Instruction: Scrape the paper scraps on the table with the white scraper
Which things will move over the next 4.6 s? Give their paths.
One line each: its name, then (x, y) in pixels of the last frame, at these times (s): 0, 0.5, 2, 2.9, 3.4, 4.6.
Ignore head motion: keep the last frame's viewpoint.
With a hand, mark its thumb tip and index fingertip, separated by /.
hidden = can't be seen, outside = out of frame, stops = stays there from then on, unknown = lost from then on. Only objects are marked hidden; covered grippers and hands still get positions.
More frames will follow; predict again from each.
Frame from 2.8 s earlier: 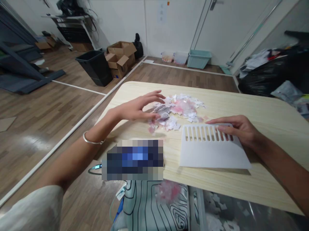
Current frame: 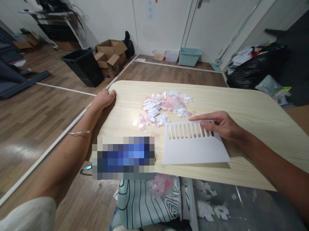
white slotted plastic scraper: (195, 142) (197, 145) (199, 145) (189, 135) (215, 128) (223, 153)
right hand: (197, 125)/(188, 122) (197, 125)/(188, 122) (200, 124)/(189, 122) (194, 119)/(187, 116) (214, 109)/(207, 109) (214, 131)/(206, 132)

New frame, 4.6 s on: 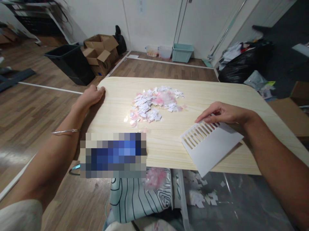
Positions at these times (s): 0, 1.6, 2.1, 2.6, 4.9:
white slotted plastic scraper: (211, 143) (183, 127) (185, 128) (187, 131) (178, 127)
right hand: (202, 123)/(196, 124) (187, 112)/(182, 110) (188, 111)/(183, 111) (188, 113)/(183, 113) (185, 113)/(178, 110)

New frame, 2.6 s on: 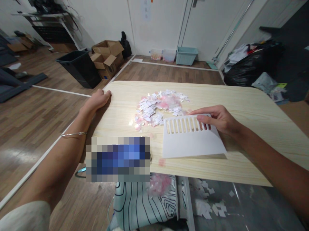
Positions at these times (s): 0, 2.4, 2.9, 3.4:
white slotted plastic scraper: (193, 136) (183, 132) (190, 139) (190, 144)
right hand: (194, 118)/(188, 118) (191, 118)/(183, 115) (192, 122)/(184, 120) (191, 126)/(183, 124)

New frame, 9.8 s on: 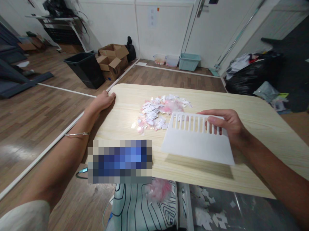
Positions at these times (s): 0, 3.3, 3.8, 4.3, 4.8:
white slotted plastic scraper: (199, 137) (212, 149) (211, 160) (203, 126) (212, 146)
right hand: (203, 118)/(196, 117) (208, 124)/(211, 125) (203, 135)/(204, 136) (213, 106)/(213, 115) (212, 120)/(213, 124)

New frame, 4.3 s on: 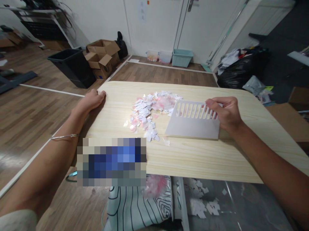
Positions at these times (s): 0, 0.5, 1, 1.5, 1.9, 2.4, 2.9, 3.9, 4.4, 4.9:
white slotted plastic scraper: (194, 120) (203, 139) (198, 135) (205, 139) (198, 125) (199, 126) (186, 137) (183, 144) (194, 147) (184, 135)
right hand: (203, 100)/(203, 108) (202, 114)/(204, 118) (198, 113)/(201, 116) (207, 110)/(205, 117) (201, 104)/(203, 108) (201, 106)/(203, 111) (189, 115)/(190, 120) (190, 124)/(193, 127) (192, 123)/(194, 126) (185, 118)/(191, 119)

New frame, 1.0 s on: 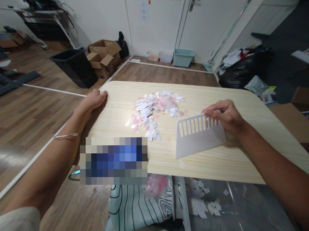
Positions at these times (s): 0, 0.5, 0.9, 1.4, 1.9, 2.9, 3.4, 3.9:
white slotted plastic scraper: (199, 135) (207, 139) (199, 125) (200, 126) (187, 136) (185, 143) (196, 147) (185, 135)
right hand: (200, 112)/(203, 116) (209, 110)/(206, 117) (202, 104)/(204, 108) (203, 106)/(204, 111) (190, 115)/(192, 120) (192, 124)/(195, 127) (194, 123)/(196, 126) (187, 117)/(192, 119)

